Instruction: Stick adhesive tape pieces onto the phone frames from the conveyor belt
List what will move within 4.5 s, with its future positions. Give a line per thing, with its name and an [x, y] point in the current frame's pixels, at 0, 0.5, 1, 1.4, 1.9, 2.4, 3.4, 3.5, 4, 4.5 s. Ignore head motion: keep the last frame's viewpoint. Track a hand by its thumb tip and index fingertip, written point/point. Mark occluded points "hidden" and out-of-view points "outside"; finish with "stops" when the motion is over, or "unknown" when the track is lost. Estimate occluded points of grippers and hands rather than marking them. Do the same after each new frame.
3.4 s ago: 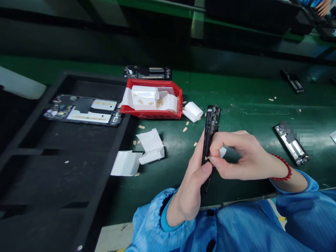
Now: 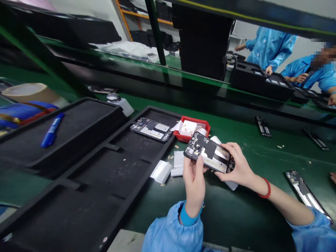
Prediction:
black phone frame: [210, 153] [212, 154] [213, 157] [211, 161] [208, 175] [205, 169] [203, 168] [203, 167] [202, 167] [213, 161]
left hand: [201, 154]/[198, 147] [204, 161]/[206, 159] [203, 163]/[206, 158] [200, 162]/[201, 158] [192, 155]/[185, 148] [198, 160]/[187, 154] [197, 162]/[186, 156] [197, 163]/[187, 156] [200, 161]/[187, 156] [211, 161]/[189, 140]
right hand: [216, 172]/[221, 145] [208, 157]/[207, 158] [207, 154]/[206, 158] [213, 146]/[213, 152] [204, 125]/[201, 129] [204, 165]/[205, 165] [204, 161]/[205, 166] [204, 161]/[205, 167] [208, 159]/[206, 165] [218, 140]/[218, 138]

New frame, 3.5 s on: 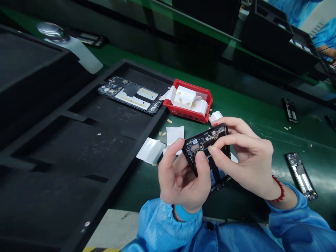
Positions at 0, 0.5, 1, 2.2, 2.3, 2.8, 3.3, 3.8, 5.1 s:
black phone frame: [209, 158] [209, 158] [220, 145] [224, 155] [225, 157] [217, 151] [221, 154] [222, 153] [193, 139]
white tape backing sheet: [234, 158] [234, 158] [234, 158] [235, 152] [233, 150] [237, 156] [232, 156] [232, 159] [250, 198]
left hand: [200, 149]/[184, 141] [202, 146]/[185, 140] [217, 145]/[187, 114] [227, 146]/[226, 148] [227, 145]/[226, 150] [213, 141]/[219, 138] [223, 149]/[224, 147] [224, 151]/[226, 149] [192, 128]/[194, 129]
right hand: [210, 148]/[213, 158] [215, 146]/[214, 155] [229, 119]/[229, 115] [247, 150]/[238, 150] [246, 166]/[234, 147] [246, 148]/[242, 152] [245, 150]/[243, 151] [248, 152]/[239, 154] [245, 154]/[249, 156]

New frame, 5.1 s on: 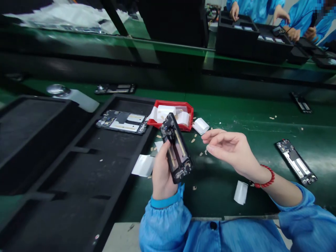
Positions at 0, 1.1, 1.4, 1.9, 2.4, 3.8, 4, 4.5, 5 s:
black phone frame: [176, 148] [202, 151] [202, 151] [203, 149] hidden [212, 102] [229, 98] [241, 100] [241, 100]
black phone frame: [116, 89] [116, 89] [116, 89] [116, 89] [116, 89] [116, 89] [116, 89] [92, 78] [151, 119]
small adhesive tape piece: [206, 150] [205, 162] [205, 161] [204, 159] [198, 160] hidden hidden hidden hidden
left hand: [172, 138]/[175, 139] [207, 162]/[203, 131] [210, 156]/[203, 129] [202, 156]/[198, 133] unknown
right hand: [205, 152]/[208, 152] [203, 164]/[213, 166] [202, 163]/[212, 165] [201, 162]/[210, 165] [200, 167]/[201, 172] [232, 106]/[235, 102] [237, 90]/[239, 88] [153, 90]/[154, 85] [204, 135]/[204, 115]

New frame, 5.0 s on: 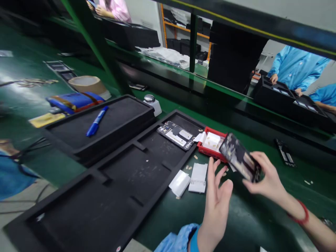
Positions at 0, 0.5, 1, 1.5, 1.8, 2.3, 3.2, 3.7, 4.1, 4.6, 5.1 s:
black phone frame: [240, 158] [246, 201] [244, 195] [246, 193] [243, 189] [233, 203] [225, 192] [225, 191] [226, 190] stops
left hand: [223, 177]/[215, 161] [231, 185]/[222, 169] [225, 190]/[230, 189] [227, 191]/[233, 190] [226, 191]/[229, 188] [213, 184]/[202, 171] [218, 184]/[207, 171] [218, 185]/[209, 172] [219, 183]/[209, 172] [218, 181]/[208, 171] [221, 179]/[212, 170]
right hand: [241, 174]/[245, 155] [236, 179]/[237, 181] [230, 185]/[228, 186] [235, 183]/[234, 188] [243, 193]/[242, 197] [224, 140]/[220, 143] [225, 183]/[227, 190] [226, 183]/[227, 190] [229, 182]/[229, 187] [227, 184]/[225, 185] [226, 181]/[227, 180]

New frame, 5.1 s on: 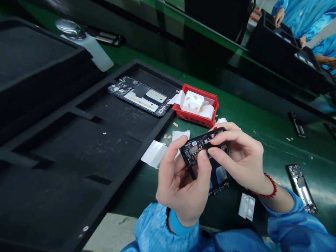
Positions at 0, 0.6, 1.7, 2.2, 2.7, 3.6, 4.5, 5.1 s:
black phone frame: [208, 161] [212, 151] [240, 173] [239, 175] [237, 176] [247, 175] [262, 169] [244, 161]
white tape backing sheet: [247, 206] [247, 206] [263, 202] [260, 190] [261, 190] [281, 207] stops
small adhesive tape piece: hidden hidden hidden hidden [250, 171] [246, 159] [266, 184] [264, 172]
left hand: [201, 148]/[187, 137] [210, 146]/[202, 128] [243, 170]/[247, 165] [243, 173]/[248, 176] [244, 172]/[246, 176] [236, 159]/[244, 152] [261, 177]/[261, 146] [240, 172]/[238, 144]
right hand: [208, 149]/[209, 148] [253, 157]/[249, 148] [260, 191]/[254, 193] [253, 175]/[249, 172] [255, 172]/[252, 177] [246, 163]/[253, 169] [264, 183]/[279, 195] [261, 175]/[271, 183]

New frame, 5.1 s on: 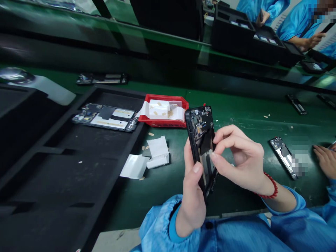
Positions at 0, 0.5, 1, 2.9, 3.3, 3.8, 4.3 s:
black phone frame: [202, 148] [205, 150] [205, 149] [200, 153] [202, 155] [201, 153] [205, 155]
small adhesive tape piece: [210, 153] [206, 163] [207, 163] [205, 161] [198, 162] [193, 161] hidden
left hand: [195, 159]/[197, 135] [204, 163]/[200, 133] [203, 162]/[201, 133] [180, 163]/[195, 164] [182, 170]/[185, 152] [170, 159]/[192, 137] [182, 148]/[197, 133]
right hand: [210, 156]/[216, 160] [204, 164]/[215, 168] [204, 165]/[213, 170] [218, 163]/[207, 167] [214, 163]/[202, 164] [210, 163]/[197, 166] [206, 153]/[206, 141]

